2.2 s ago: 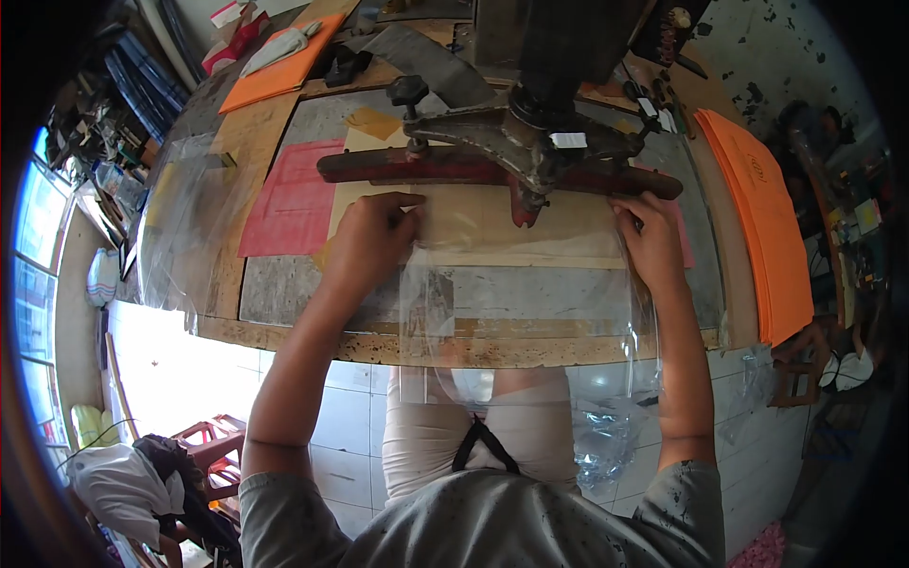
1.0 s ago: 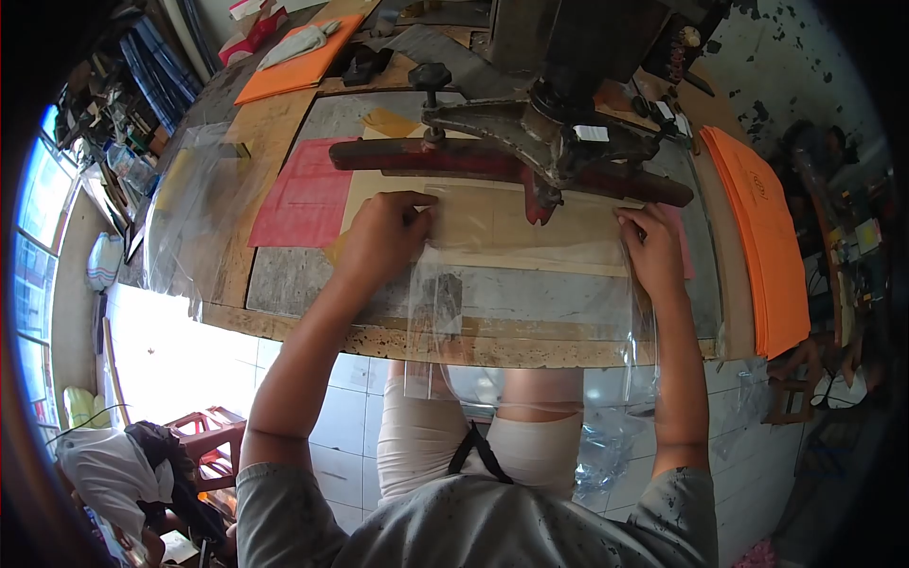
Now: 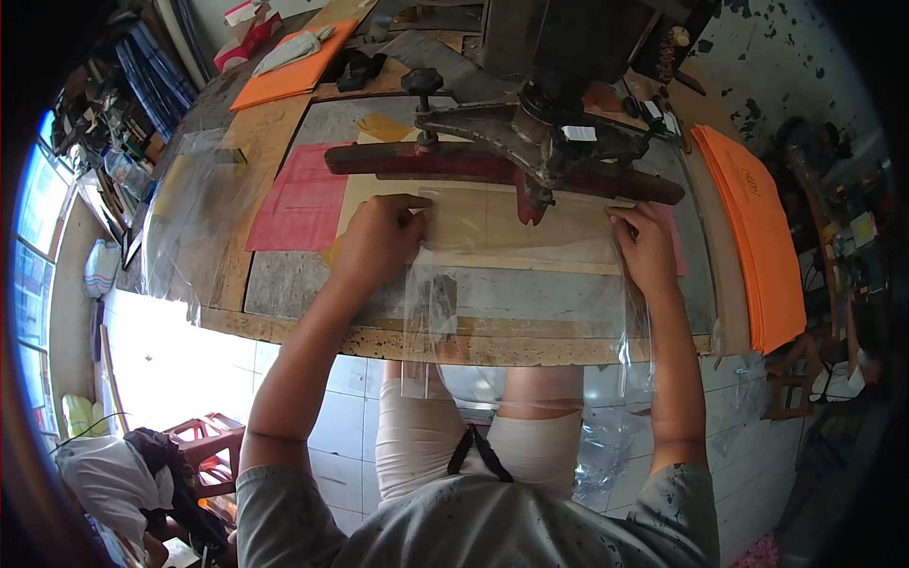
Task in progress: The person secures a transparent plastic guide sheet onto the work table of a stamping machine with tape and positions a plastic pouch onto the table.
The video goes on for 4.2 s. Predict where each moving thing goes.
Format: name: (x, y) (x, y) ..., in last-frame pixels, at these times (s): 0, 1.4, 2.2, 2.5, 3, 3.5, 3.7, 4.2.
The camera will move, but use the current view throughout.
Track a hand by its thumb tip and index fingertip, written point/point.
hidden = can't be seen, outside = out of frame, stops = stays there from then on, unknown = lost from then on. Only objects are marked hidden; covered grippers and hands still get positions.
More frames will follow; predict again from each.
right hand: (618, 222)/(611, 209) (622, 218)/(616, 207) (620, 219)/(615, 207) (622, 218)/(615, 209) (621, 222)/(615, 210) (622, 220)/(616, 209) (623, 222)/(618, 211) (680, 326)/(685, 305)

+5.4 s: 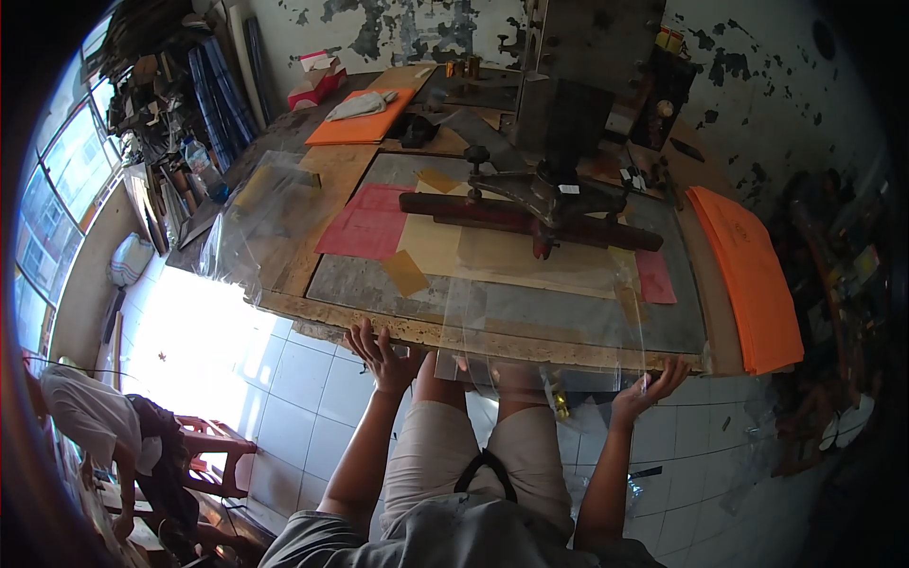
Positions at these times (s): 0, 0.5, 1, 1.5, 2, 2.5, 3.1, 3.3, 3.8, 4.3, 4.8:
transparent plastic pouch: hidden hidden hidden hidden hidden hidden hidden (155, 496) (155, 496) (125, 412) (336, 318)
left hand: (413, 337)/(383, 326) (415, 336)/(382, 325) (415, 338)/(382, 326) (414, 337)/(383, 326) (415, 336)/(381, 326) (418, 336)/(383, 327) (414, 336)/(380, 326) (415, 337)/(381, 325) (213, 411)/(164, 439) (157, 413)/(140, 395) (242, 378)/(203, 330)
right hand: (648, 378)/(671, 358) (649, 377)/(671, 359) (650, 378)/(671, 358) (649, 377)/(672, 358) (649, 377)/(671, 358) (649, 377)/(671, 358) (649, 376)/(671, 359) (649, 377)/(671, 359) (649, 379)/(671, 359) (685, 389)/(693, 375) (506, 449)/(457, 396)

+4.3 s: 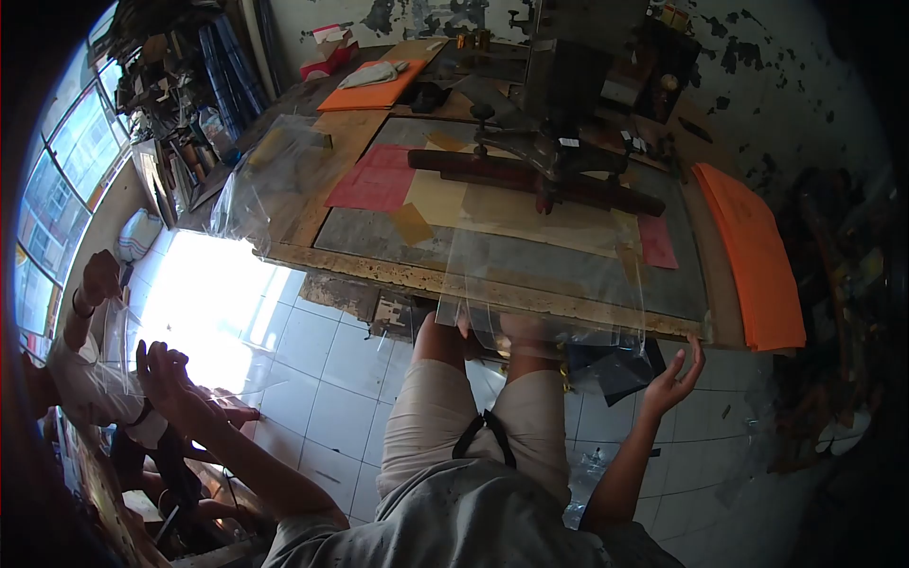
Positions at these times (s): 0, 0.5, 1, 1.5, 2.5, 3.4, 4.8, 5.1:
transparent plastic pouch: (128, 355) (341, 243) (434, 307) (483, 272) (548, 144) (542, 312) (534, 307) (534, 292)
left hand: (159, 354)/(144, 339) (246, 298)/(213, 256) (345, 269)/(335, 215) (345, 183)/(352, 171) outside (437, 361)/(435, 356) (454, 220)/(451, 209) (466, 217)/(460, 191)
right hand: (685, 353)/(693, 340) (500, 380)/(455, 332) (624, 322)/(560, 252) (619, 195)/(612, 176) (724, 24)/(708, 26) (634, 359)/(640, 356) (609, 246)/(609, 243) (603, 236)/(612, 219)

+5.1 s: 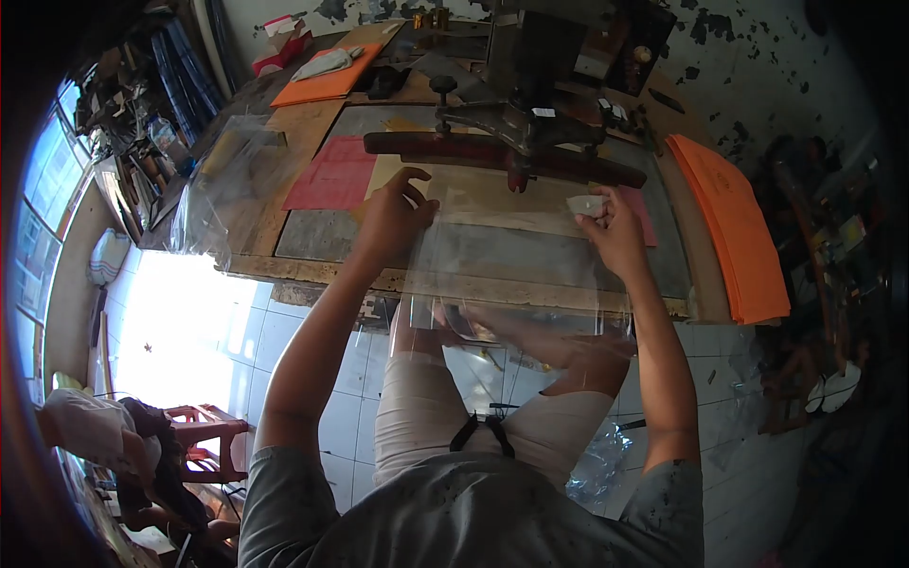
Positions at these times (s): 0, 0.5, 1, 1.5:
left hand: (432, 207)/(424, 179) (444, 206)/(437, 201) (442, 205)/(435, 195) (441, 209)/(439, 193)
right hand: (580, 217)/(589, 199) (588, 263)/(590, 233) (590, 245)/(591, 219) (590, 234)/(589, 208)

